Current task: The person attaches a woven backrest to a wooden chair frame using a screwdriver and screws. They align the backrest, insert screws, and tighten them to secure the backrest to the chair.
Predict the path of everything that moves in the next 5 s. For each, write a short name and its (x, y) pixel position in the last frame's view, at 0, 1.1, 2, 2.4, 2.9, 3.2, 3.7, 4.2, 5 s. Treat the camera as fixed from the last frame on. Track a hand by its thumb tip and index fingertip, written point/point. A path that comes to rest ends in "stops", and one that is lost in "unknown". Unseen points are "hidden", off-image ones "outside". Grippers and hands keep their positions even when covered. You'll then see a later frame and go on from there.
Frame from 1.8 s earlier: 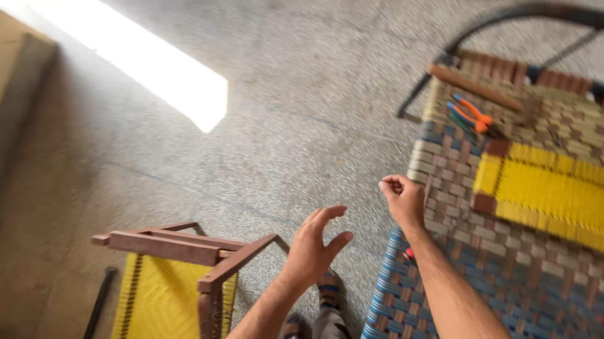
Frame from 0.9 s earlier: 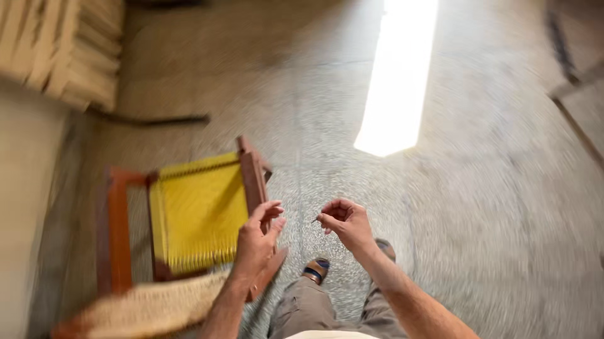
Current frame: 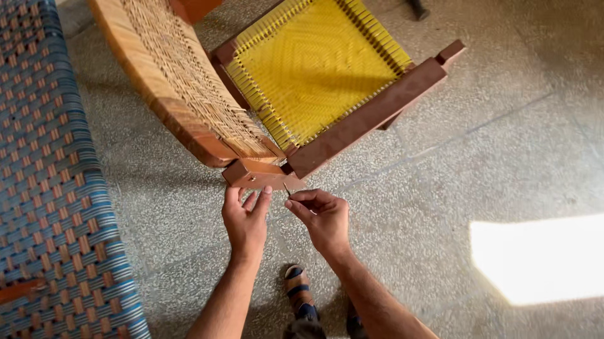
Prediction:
small dark metal screw: (287, 190) (299, 173) (296, 168) (297, 166) (295, 170) (298, 168) (295, 173) (296, 174) (295, 168)
tan woven backrest with wooden frame: (184, 80) (231, 79) (222, 83) (219, 80) (214, 81) (221, 79) (213, 86) (219, 79) (217, 84)
left hand: (269, 189)/(255, 177) (270, 139)/(280, 136) (276, 137)/(290, 136) (277, 139)/(292, 138) (278, 142)/(289, 142) (275, 143)/(284, 141) (279, 143)/(292, 145) (276, 146)/(288, 144) (278, 148)/(286, 143)
right hand: (291, 204)/(294, 199) (301, 186)/(303, 181) (298, 177)/(300, 172) (298, 173)/(301, 170) (295, 176)/(298, 172) (299, 176)/(302, 170) (297, 178)/(298, 175) (297, 179)/(300, 176) (297, 174)/(300, 172)

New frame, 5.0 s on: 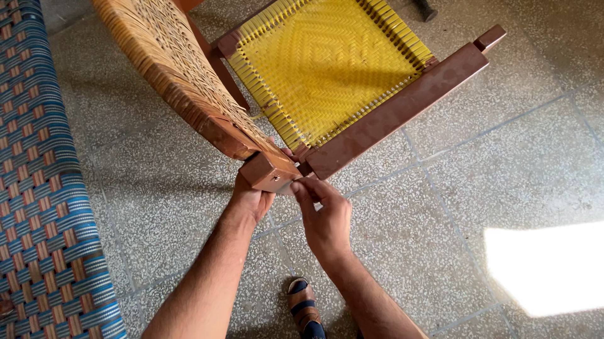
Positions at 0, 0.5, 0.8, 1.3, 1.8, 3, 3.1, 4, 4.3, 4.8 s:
small dark metal screw: (293, 181) (297, 179) (299, 170) (294, 174) (295, 174) (288, 170) (289, 169) (290, 169) (287, 170) (286, 175)
tan woven backrest with wooden frame: (179, 80) (189, 76) (198, 72) (186, 74) (177, 65) (171, 68) (171, 67) (180, 70) (176, 69) (175, 74)
right hand: (296, 188)/(298, 184) (299, 191)/(305, 185) (306, 174)/(304, 180) (294, 178)/(297, 174) (300, 170)/(290, 184) (289, 175)/(295, 171) (293, 171)/(289, 180) (291, 174)/(295, 172) (291, 177)/(293, 175) (288, 180)/(285, 182)

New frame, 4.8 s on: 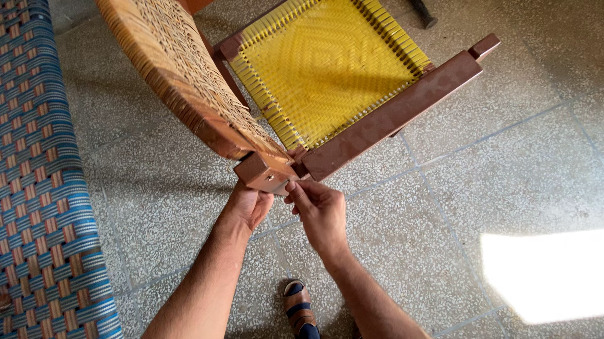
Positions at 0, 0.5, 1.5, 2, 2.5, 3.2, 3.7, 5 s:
right hand: (290, 186)/(287, 187) (291, 190)/(301, 168) (293, 187)/(297, 182) (294, 189)/(297, 185) (295, 189)/(298, 181) (296, 188)/(300, 181) (296, 177)/(290, 183) (298, 166)/(289, 176)

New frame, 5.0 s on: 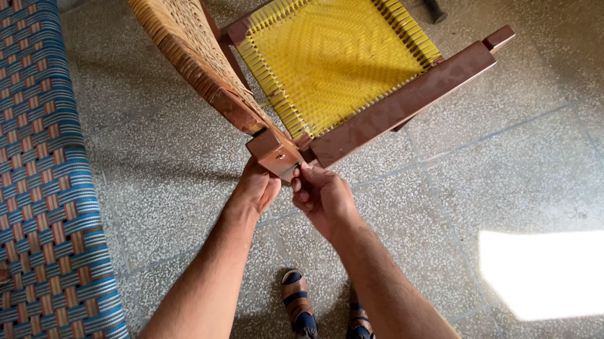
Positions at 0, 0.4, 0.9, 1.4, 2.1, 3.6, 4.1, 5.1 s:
tan woven backrest with wooden frame: (193, 64) (193, 67) (198, 68) (199, 62) (205, 63) (214, 66) (218, 68) (227, 70)
left hand: (278, 147)/(286, 140) (279, 148)/(287, 139) (277, 146)/(288, 138) (281, 148)/(289, 143) (284, 150)/(291, 140) (278, 141)/(293, 133) (281, 142)/(298, 138) (282, 143)/(297, 137)
right hand: (303, 161)/(294, 171) (295, 175)/(298, 149) (292, 173)/(296, 146) (295, 170)/(302, 171) (299, 163)/(291, 175) (302, 162)/(304, 162) (307, 160)/(297, 167) (310, 154)/(297, 171)

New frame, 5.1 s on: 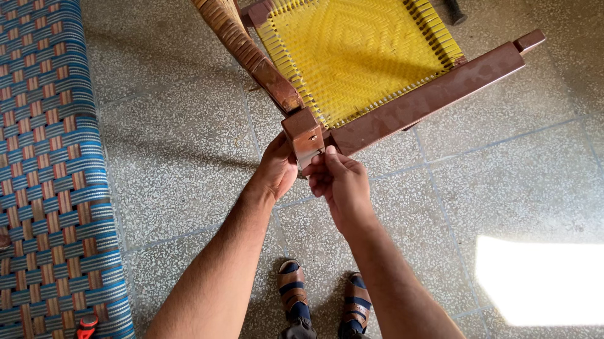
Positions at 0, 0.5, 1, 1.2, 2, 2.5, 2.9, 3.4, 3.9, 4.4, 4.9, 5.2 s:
small dark metal screw: (321, 152) (319, 153) (317, 152) (317, 151) (310, 155) (302, 155) hidden hidden hidden hidden hidden hidden
tan woven backrest with wooden frame: (243, 52) (244, 53) (237, 49) (239, 48) (225, 42) (204, 46) outside stops
left hand: (297, 133)/(310, 128) (294, 132)/(308, 126) (293, 133)/(307, 129) (294, 134)/(305, 127) (284, 131)/(299, 132) (276, 137)/(289, 128) (228, 171)/(244, 158) outside outside outside outside unknown
right hand: (328, 146)/(312, 162) (320, 159)/(323, 159) (324, 152)/(309, 166) (319, 153)/(321, 152) (315, 154)/(305, 162) (311, 153)/(294, 169) (300, 174)/(288, 186) outside outside outside unknown

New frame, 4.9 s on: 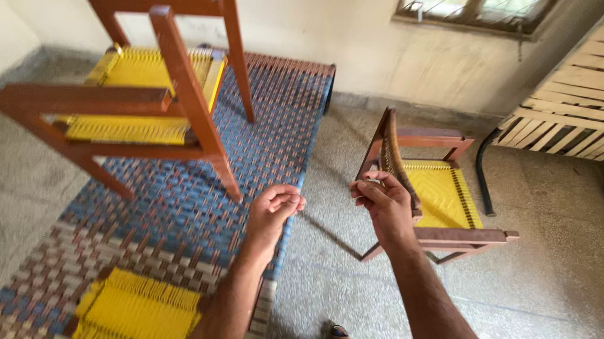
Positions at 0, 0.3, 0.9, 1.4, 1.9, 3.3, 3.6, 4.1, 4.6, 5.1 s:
small dark metal screw: (354, 186) (370, 119) (384, 28) (436, 10) (481, 11) (395, 73) (398, 94) (388, 116) (388, 124) (389, 122)
tan woven backrest with wooden frame: (396, 155) (396, 155) (396, 155) (396, 155) (396, 155) (396, 155) (396, 155) (396, 155) (388, 166) (385, 164)
left hand: (296, 199)/(297, 193) (344, 133)/(345, 132) (378, 26)/(377, 27) (434, 3)/(438, 3) (482, 6)/(486, 9) (412, 79)/(409, 83) (408, 108)/(405, 115) (391, 138)/(390, 155) (392, 135)/(385, 147) (393, 135)/(386, 145)
right hand: (364, 186)/(365, 178) (378, 123)/(380, 118) (387, 33)/(387, 30) (432, 16)/(437, 17) (475, 12)/(480, 16) (396, 71)/(394, 75) (399, 91)/(396, 95) (389, 113)/(386, 116) (388, 122)/(386, 124) (389, 120)/(387, 122)

